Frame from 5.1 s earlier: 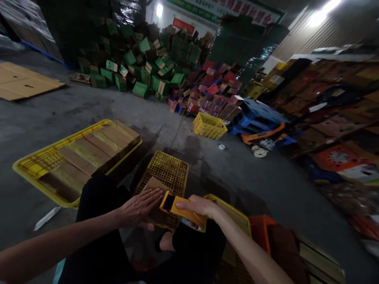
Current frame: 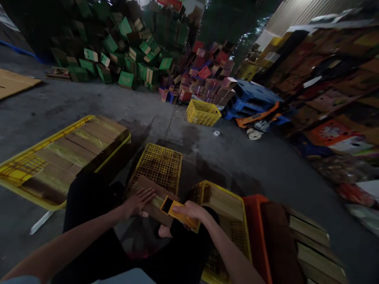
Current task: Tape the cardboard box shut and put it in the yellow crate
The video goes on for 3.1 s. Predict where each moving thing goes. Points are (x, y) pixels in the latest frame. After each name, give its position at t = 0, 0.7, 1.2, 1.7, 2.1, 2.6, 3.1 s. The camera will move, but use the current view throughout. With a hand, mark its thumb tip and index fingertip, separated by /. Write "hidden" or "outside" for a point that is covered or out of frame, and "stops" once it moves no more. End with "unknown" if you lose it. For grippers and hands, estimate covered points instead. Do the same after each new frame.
brown cardboard box: (153, 200) (148, 194) stops
left hand: (149, 217)/(155, 194) (150, 204)/(159, 195) (151, 218)/(159, 192) (156, 226)/(164, 197) (155, 224)/(164, 197) (162, 233)/(171, 204) (163, 235)/(172, 206)

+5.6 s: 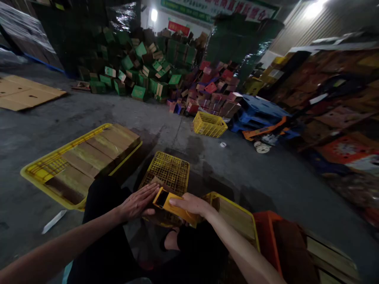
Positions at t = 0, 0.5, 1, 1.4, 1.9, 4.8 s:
brown cardboard box: (155, 200) (159, 201) (162, 205) (163, 204) (164, 201) (161, 215)
orange tape dispenser: (175, 207) (186, 216) (194, 223) (190, 227) (190, 228) hidden
left hand: (154, 213)/(161, 189) (154, 221)/(162, 190) (156, 225)/(165, 193) (155, 226)/(167, 199) (163, 237)/(176, 207) (150, 201)/(152, 190)
right hand: (171, 201)/(182, 210) (182, 209)/(189, 224) (189, 214)/(197, 229) (186, 219)/(194, 234) (188, 221)/(194, 235) unknown

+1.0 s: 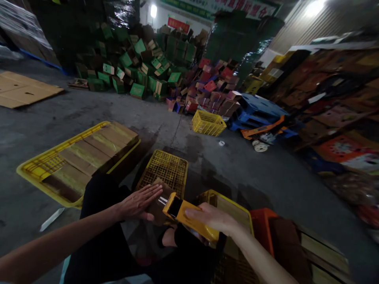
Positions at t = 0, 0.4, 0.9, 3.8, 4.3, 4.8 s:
brown cardboard box: (159, 201) (160, 200) (161, 198) (159, 211) stops
orange tape dispenser: (189, 219) (186, 223) (187, 224) hidden (166, 211) (173, 218)
left hand: (153, 221)/(162, 190) (152, 223)/(164, 195) (159, 233)/(172, 203) (147, 198)/(150, 187) (147, 220)/(153, 192) (151, 228)/(159, 198)

